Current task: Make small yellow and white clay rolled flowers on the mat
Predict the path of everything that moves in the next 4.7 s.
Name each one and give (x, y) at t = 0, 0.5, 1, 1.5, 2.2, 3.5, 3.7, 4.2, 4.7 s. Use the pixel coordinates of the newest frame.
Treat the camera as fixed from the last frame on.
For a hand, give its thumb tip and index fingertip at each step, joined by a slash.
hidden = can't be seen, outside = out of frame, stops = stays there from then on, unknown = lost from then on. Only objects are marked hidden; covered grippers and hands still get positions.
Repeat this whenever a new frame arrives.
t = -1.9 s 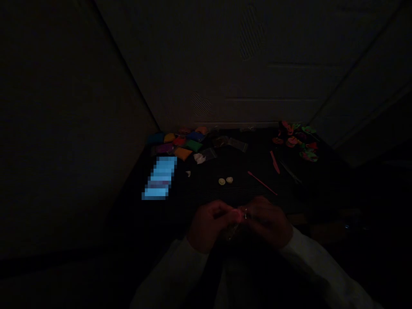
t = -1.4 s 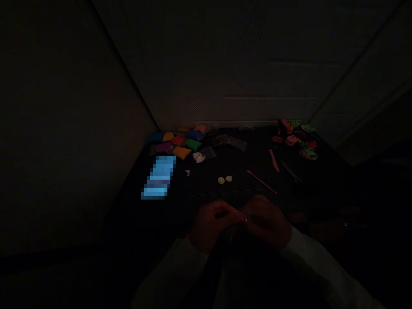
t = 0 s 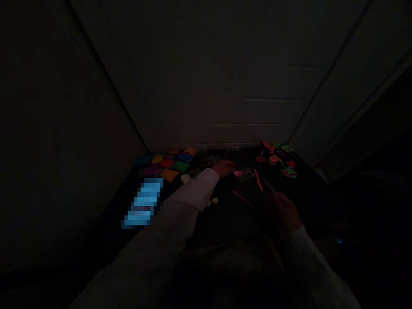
left hand: (238, 163)/(238, 163) (199, 184)/(200, 179) (191, 217)/(194, 214) (193, 219)/(195, 216) (189, 218)/(192, 215) (189, 218)/(191, 214) (190, 218)/(192, 214) (192, 220)/(193, 216) (191, 222)/(193, 217)
right hand: (269, 194)/(267, 200) (244, 213)/(247, 211) (235, 210)/(230, 205) (231, 210)/(226, 203) (228, 218)/(223, 209) (232, 234)/(228, 218) (229, 225)/(227, 218) (211, 204)/(211, 200) (208, 204)/(208, 200)

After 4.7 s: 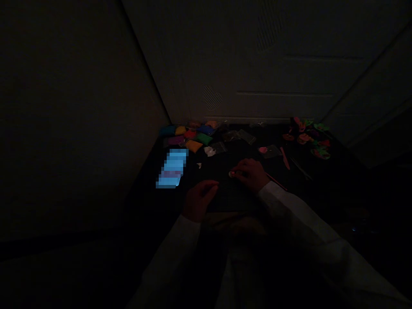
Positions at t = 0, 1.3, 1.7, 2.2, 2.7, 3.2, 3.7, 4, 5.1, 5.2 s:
small pink clay piece: hidden (232, 192) (228, 183) (218, 168) (222, 168) (220, 167) (222, 169) (233, 174) hidden hidden
left hand: (218, 188)/(218, 184) (235, 192)/(230, 186) (226, 183)/(225, 181) (219, 165)/(214, 166) (222, 167)/(218, 168) (224, 166)/(218, 168) (223, 167)/(220, 165) (231, 171)/(230, 164) (213, 179)/(233, 164) (213, 179)/(234, 165)
right hand: (232, 174)/(231, 171) (269, 198)/(267, 188) (268, 197)/(265, 188) (265, 180)/(261, 172) (262, 181)/(258, 174) (262, 180)/(257, 172) (261, 179)/(257, 172) (259, 184)/(253, 175) (254, 202)/(248, 186) (254, 203)/(248, 185)

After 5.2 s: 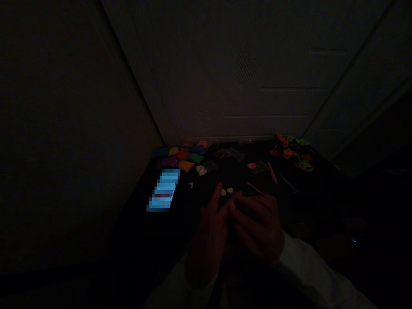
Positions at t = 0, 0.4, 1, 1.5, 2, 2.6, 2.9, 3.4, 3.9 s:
small pink clay piece: hidden hidden hidden (243, 215) (244, 217) (245, 218) (246, 223) stops
left hand: (200, 202)/(221, 185) (205, 203)/(226, 185) (209, 205)/(227, 186) (240, 218)/(241, 210) (239, 217)/(243, 217) (239, 217)/(243, 217) (238, 219)/(242, 220) (245, 224)/(246, 221) (236, 220)/(241, 219)
right hand: (242, 223)/(234, 206) (244, 221)/(238, 204) (242, 217)/(238, 207) (249, 219)/(244, 211) (248, 222)/(246, 214) (249, 221)/(245, 214) (250, 224)/(246, 219) stops

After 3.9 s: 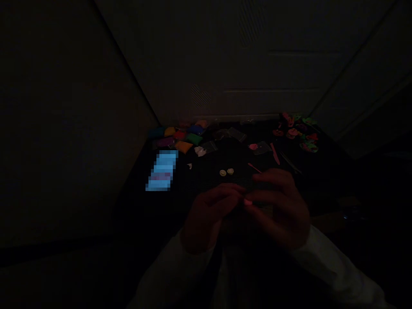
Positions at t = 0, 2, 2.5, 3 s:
small pink clay piece: (248, 203) (245, 179) stops
right hand: (249, 205)/(248, 200) (249, 178)/(249, 177) (253, 176)/(252, 175) (260, 175)/(257, 172)

